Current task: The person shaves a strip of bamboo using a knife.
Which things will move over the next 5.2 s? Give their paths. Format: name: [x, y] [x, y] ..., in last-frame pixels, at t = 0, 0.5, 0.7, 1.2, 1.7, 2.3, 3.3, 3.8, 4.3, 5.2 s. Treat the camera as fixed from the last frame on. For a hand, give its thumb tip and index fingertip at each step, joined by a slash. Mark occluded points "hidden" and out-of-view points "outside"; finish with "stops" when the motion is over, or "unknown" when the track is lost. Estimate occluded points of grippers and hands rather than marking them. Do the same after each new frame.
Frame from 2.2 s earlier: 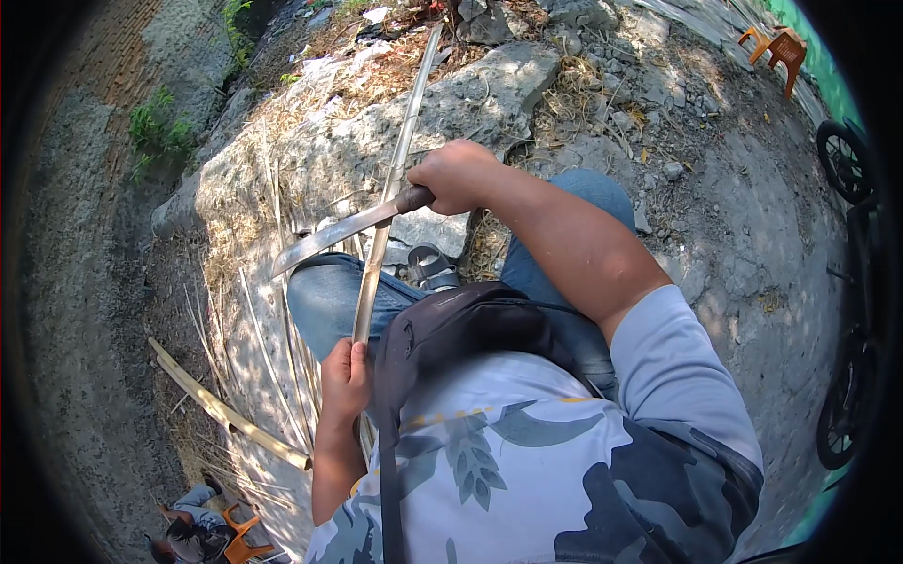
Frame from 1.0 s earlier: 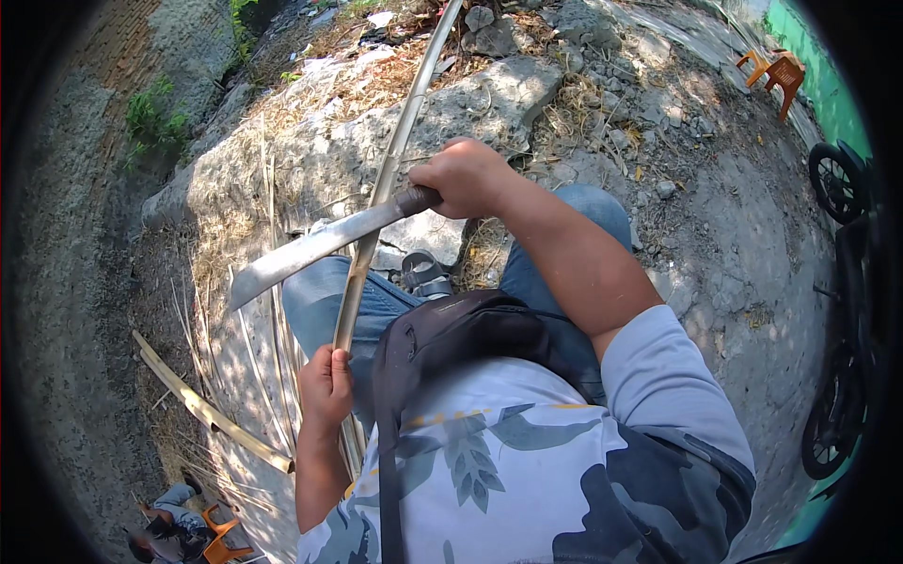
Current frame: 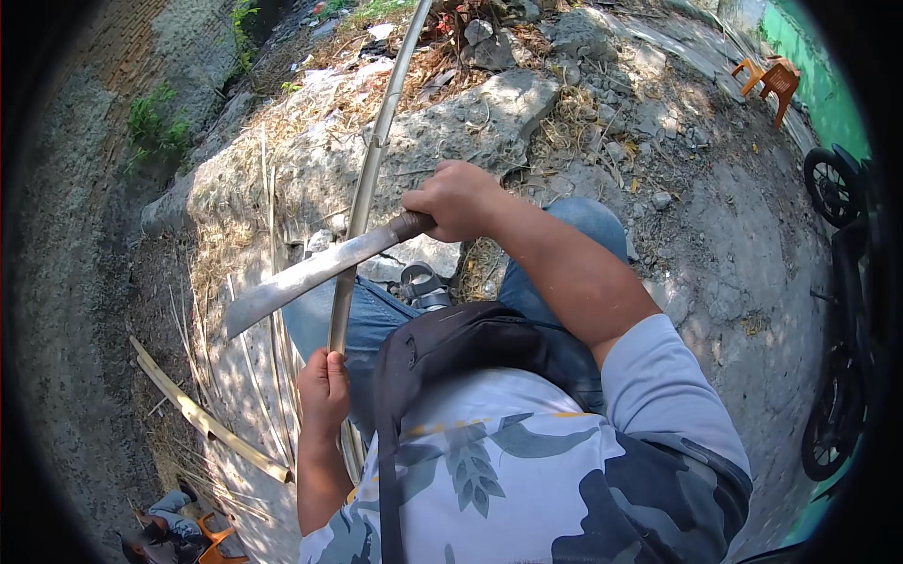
long knife with dark handle: [329, 264] [331, 189] [335, 270] [332, 223] [350, 165] [357, 242] [355, 201] [349, 212] [354, 274] [363, 178]
long thin bamboo strip: [367, 179] [351, 177] [361, 185] [348, 182] [350, 199] [372, 212] [376, 214] [367, 196] [363, 198] [378, 200]
left hand: [334, 351]/[344, 364] [322, 369]/[335, 381] [325, 360]/[336, 374] [323, 363]/[334, 375] [324, 375]/[335, 389] [345, 368]/[345, 377] [340, 384]/[339, 402] [333, 380]/[342, 396] [328, 375]/[337, 392] [327, 369]/[335, 385]
right hand: [428, 225]/[427, 215] [442, 189]/[440, 177] [429, 224]/[426, 215] [441, 204]/[437, 193] [456, 187]/[452, 174] [449, 212]/[443, 204] [459, 188]/[459, 178] [453, 199]/[449, 190] [439, 227]/[436, 221] [464, 197]/[460, 187]

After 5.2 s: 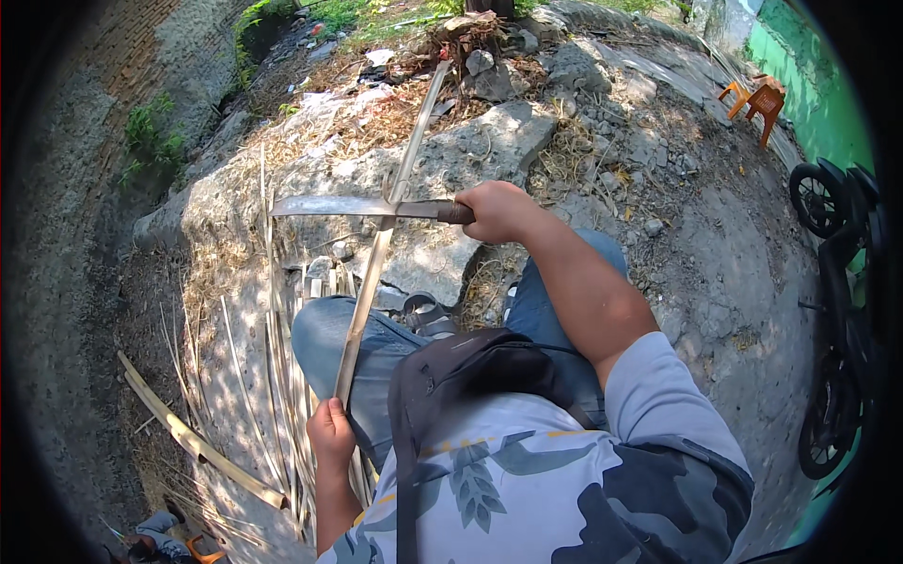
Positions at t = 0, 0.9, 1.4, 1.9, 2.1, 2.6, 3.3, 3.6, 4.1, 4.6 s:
long knife with dark handle: [374, 207] [391, 189] [360, 303] [364, 237] [359, 297] [372, 195] [363, 187] [356, 186] [342, 273] [354, 186]
long thin bamboo strip: [385, 230] [384, 232] [384, 232] [381, 231] [385, 236] [376, 232] [370, 227] [365, 226] [268, 231] [320, 216]
left hand: [333, 397]/[341, 414] [330, 394]/[339, 410] [329, 397]/[337, 412] [330, 397]/[339, 411] [329, 398]/[337, 413] [329, 397]/[338, 412] [329, 398]/[338, 413] [327, 399]/[337, 414] [312, 398]/[331, 410] [320, 397]/[330, 405]
right hand: [472, 230]/[468, 220] [446, 244]/[461, 236] [450, 267]/[442, 260] [461, 242]/[455, 231] [450, 265]/[442, 256] [463, 219]/[464, 209] [454, 222]/[458, 210] [454, 214]/[457, 200] [441, 246]/[437, 235] [454, 206]/[456, 193]

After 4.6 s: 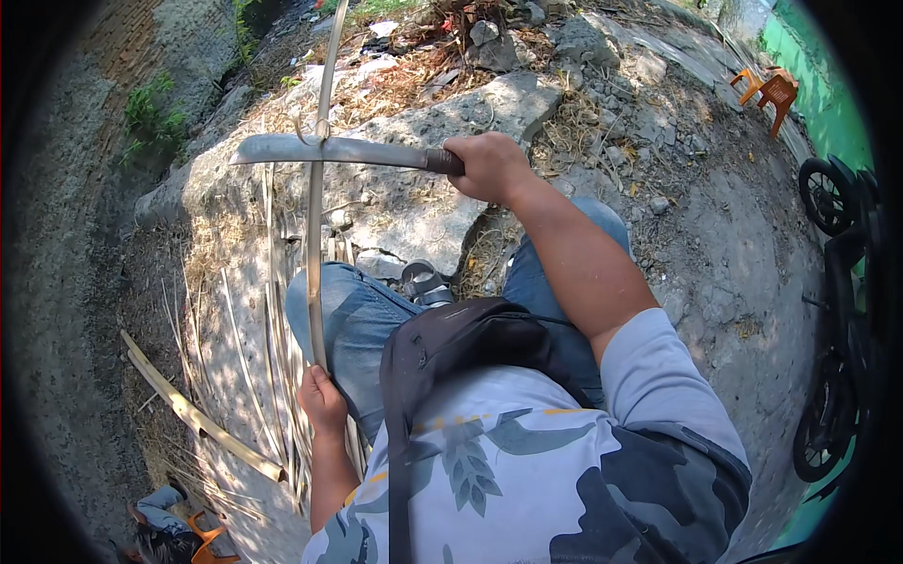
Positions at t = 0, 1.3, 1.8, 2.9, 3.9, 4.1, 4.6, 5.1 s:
long knife with dark handle: [348, 151] [343, 216] [341, 227] [337, 224] [350, 178] [355, 173] [354, 186] [345, 252]
long thin bamboo strip: [316, 183] [337, 190] [338, 189] [333, 187] [347, 196] [352, 195] [354, 199] [359, 200]
right hand: [451, 172]/[454, 158] [443, 205]/[439, 194] [443, 214]/[438, 206] [438, 218]/[432, 209] [450, 198]/[443, 184] [459, 194]/[452, 181] [453, 198]/[449, 190] [442, 230]/[434, 221]

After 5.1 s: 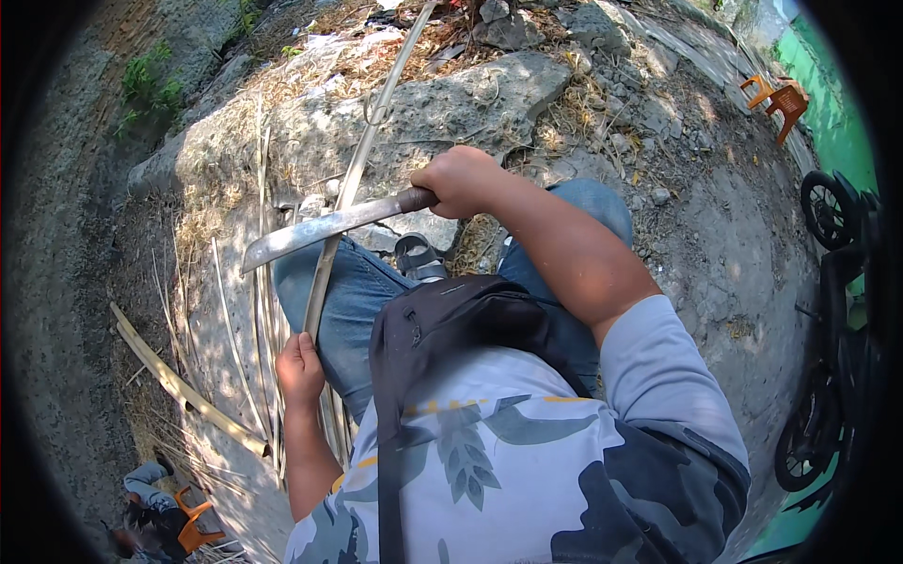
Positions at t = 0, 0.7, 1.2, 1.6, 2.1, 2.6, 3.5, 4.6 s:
long knife with dark handle: [339, 221] [334, 238] [337, 189] [343, 161] [335, 239] [345, 177] stops
long thin bamboo strip: [356, 169] [345, 174] [340, 175] [340, 179] [345, 176] [343, 174] [342, 178] [338, 181]
right hand: [441, 203]/[432, 194] [432, 213]/[426, 203] [442, 191]/[439, 180] [447, 180]/[443, 169] [434, 212]/[426, 204] [450, 187]/[443, 177] [440, 193]/[440, 180] [438, 193]/[439, 181]

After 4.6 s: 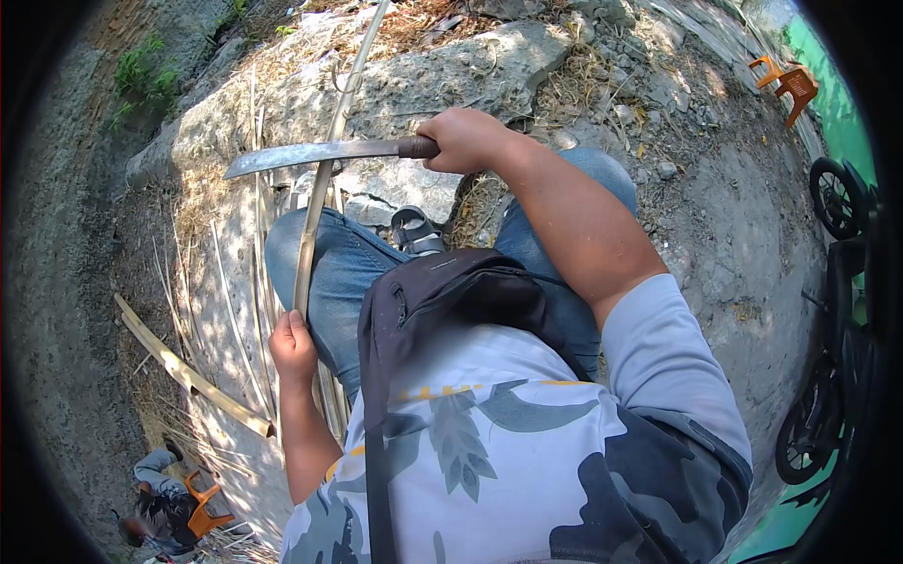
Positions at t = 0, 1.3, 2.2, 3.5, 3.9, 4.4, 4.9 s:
long knife with dark handle: [332, 149] [327, 164] [333, 148] [321, 197] [319, 198] [318, 197] [319, 167]
right hand: [431, 164]/[431, 151] [436, 154]/[431, 143] [439, 149]/[434, 138] [426, 172]/[419, 164] [426, 176]/[419, 168] [425, 179]/[416, 170] [425, 158]/[422, 148]

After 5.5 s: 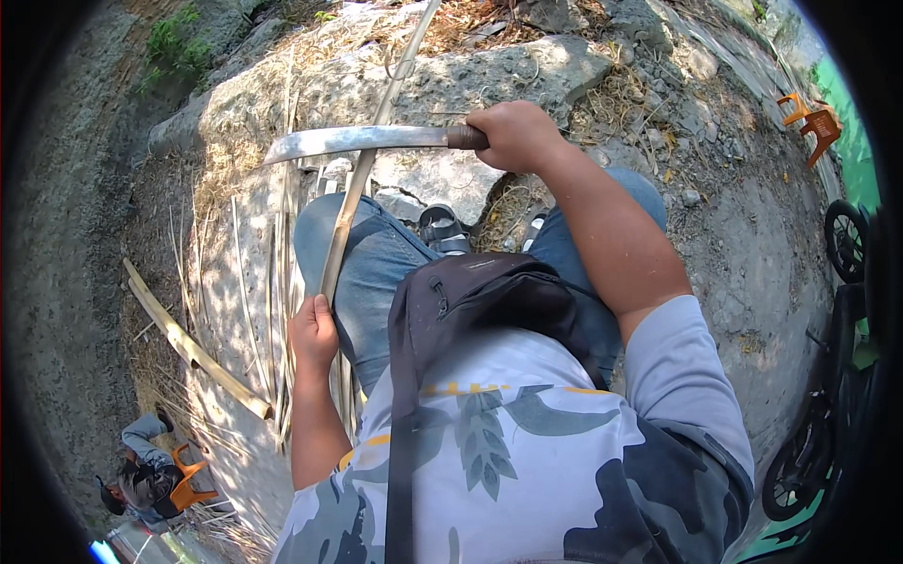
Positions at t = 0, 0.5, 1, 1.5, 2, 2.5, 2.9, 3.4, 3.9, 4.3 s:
long knife with dark handle: [377, 137] [360, 176] [356, 205] [364, 166] [393, 93] [375, 122] [374, 125] [402, 83] [403, 82] [387, 123]
right hand: [484, 149]/[481, 136] [464, 164]/[462, 155] [463, 184]/[453, 174] [477, 164]/[473, 153] [491, 137]/[491, 126] [483, 143]/[484, 132] [478, 152]/[480, 140] [494, 131]/[496, 120] [487, 136]/[492, 125] [489, 143]/[491, 131]

